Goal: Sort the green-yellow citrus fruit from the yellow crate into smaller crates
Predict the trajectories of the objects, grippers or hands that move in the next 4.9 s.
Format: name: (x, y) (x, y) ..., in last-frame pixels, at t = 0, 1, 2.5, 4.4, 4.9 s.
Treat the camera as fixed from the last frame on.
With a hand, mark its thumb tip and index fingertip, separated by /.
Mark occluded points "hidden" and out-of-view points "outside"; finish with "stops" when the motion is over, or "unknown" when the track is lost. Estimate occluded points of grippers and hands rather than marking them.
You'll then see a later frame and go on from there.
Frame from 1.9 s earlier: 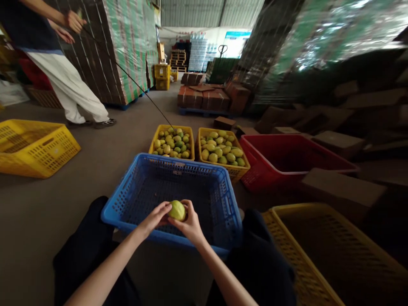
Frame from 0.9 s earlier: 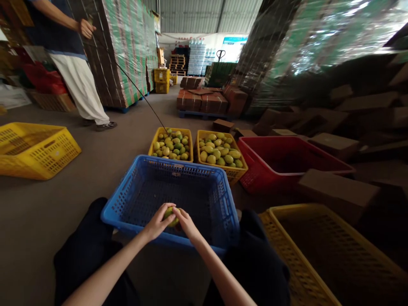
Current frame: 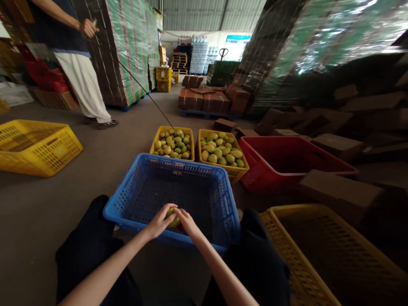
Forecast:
green-yellow citrus fruit: (173, 218) (177, 208) (173, 206) (167, 212) (168, 206)
left hand: (177, 214)/(177, 208) (173, 202)/(178, 201) (171, 203)/(173, 201) (165, 200)/(169, 207) (165, 197)/(172, 202)
right hand: (173, 208)/(172, 215) (178, 202)/(178, 210) (174, 206)/(173, 205) unknown

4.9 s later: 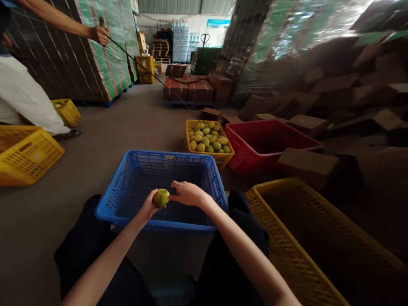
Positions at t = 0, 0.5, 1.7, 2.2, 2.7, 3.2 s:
left hand: (158, 190)/(164, 193) (160, 188)/(164, 184) (162, 194)/(164, 189) (157, 189)/(161, 209) (157, 192)/(158, 205) (155, 191)/(164, 199)
right hand: (168, 201)/(171, 192) (159, 200)/(163, 193) (163, 203)/(165, 189) (167, 188)/(171, 210) (168, 184)/(165, 202) (162, 207)/(162, 192)

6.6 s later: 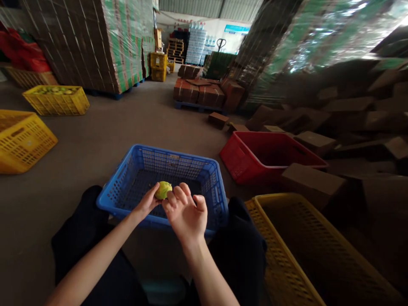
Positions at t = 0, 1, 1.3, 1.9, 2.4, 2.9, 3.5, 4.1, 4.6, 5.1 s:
right hand: (193, 192)/(189, 199) (176, 192)/(178, 184) (170, 201)/(175, 184) (183, 187)/(181, 186) (184, 188)/(185, 187) (185, 188)/(185, 189) (182, 186)/(183, 195) (182, 186)/(182, 199) (183, 187)/(182, 197) (184, 185)/(183, 190)

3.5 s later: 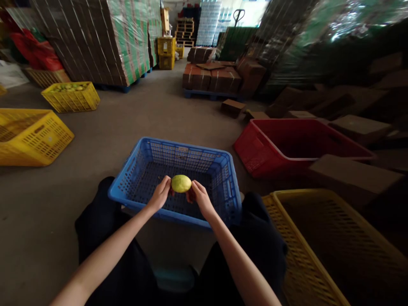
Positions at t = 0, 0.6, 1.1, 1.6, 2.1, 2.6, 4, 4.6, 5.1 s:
green-yellow citrus fruit: (181, 184) (180, 184) (181, 182) (183, 180) (181, 181) (171, 186) (170, 185) (182, 189) (171, 188)
left hand: (171, 179)/(172, 187) (171, 179)/(171, 190) (171, 179)/(171, 187) (173, 180)/(174, 180) (171, 177)/(174, 174) (167, 178)/(172, 180) (163, 180)/(171, 179) (164, 177)/(171, 178) (162, 175)/(171, 176)
right hand: (189, 180)/(191, 190) (190, 180)/(190, 194) (191, 182)/(190, 192) (192, 180)/(191, 184) (185, 185)/(190, 182) (178, 196)/(172, 192) (180, 190)/(181, 182) (184, 185)/(184, 181) (182, 186)/(175, 190)

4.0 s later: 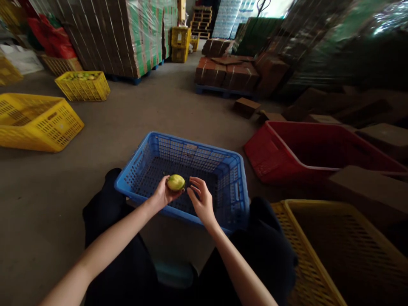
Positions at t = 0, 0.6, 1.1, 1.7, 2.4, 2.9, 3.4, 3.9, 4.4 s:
green-yellow citrus fruit: (176, 183) (189, 188) (178, 186) (179, 193) (184, 195) (184, 190) (190, 190) (189, 183) (188, 181)
left hand: (170, 176)/(178, 177) (171, 174)/(178, 175) (169, 172)/(179, 174) (175, 181)/(183, 183) (179, 188)/(188, 192) (172, 171)/(182, 172) (185, 180)/(193, 192) (186, 189)/(186, 173) (183, 178)/(187, 178)
right hand: (187, 189)/(189, 181) (192, 184)/(192, 179) (189, 184)/(181, 188) (190, 184)/(191, 180) (189, 187)/(187, 184) (185, 187)/(184, 184) (183, 195)/(191, 183) (194, 182)/(190, 180) (186, 192)/(195, 178)

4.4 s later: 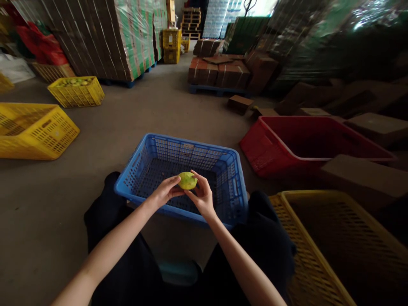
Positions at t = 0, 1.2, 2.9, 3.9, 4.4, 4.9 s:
green-yellow citrus fruit: (187, 180) (188, 186) (173, 183) (175, 184) (182, 182) (184, 182)
left hand: (182, 177)/(185, 177) (187, 187)/(186, 176) (170, 176)/(176, 176) (175, 188)/(172, 177) (176, 181)/(176, 175) (181, 175)/(186, 179)
right hand: (185, 190)/(193, 176) (194, 178)/(182, 184) (178, 192)/(179, 180) (179, 192)/(179, 181) (184, 189)/(184, 178) (184, 192)/(187, 176)

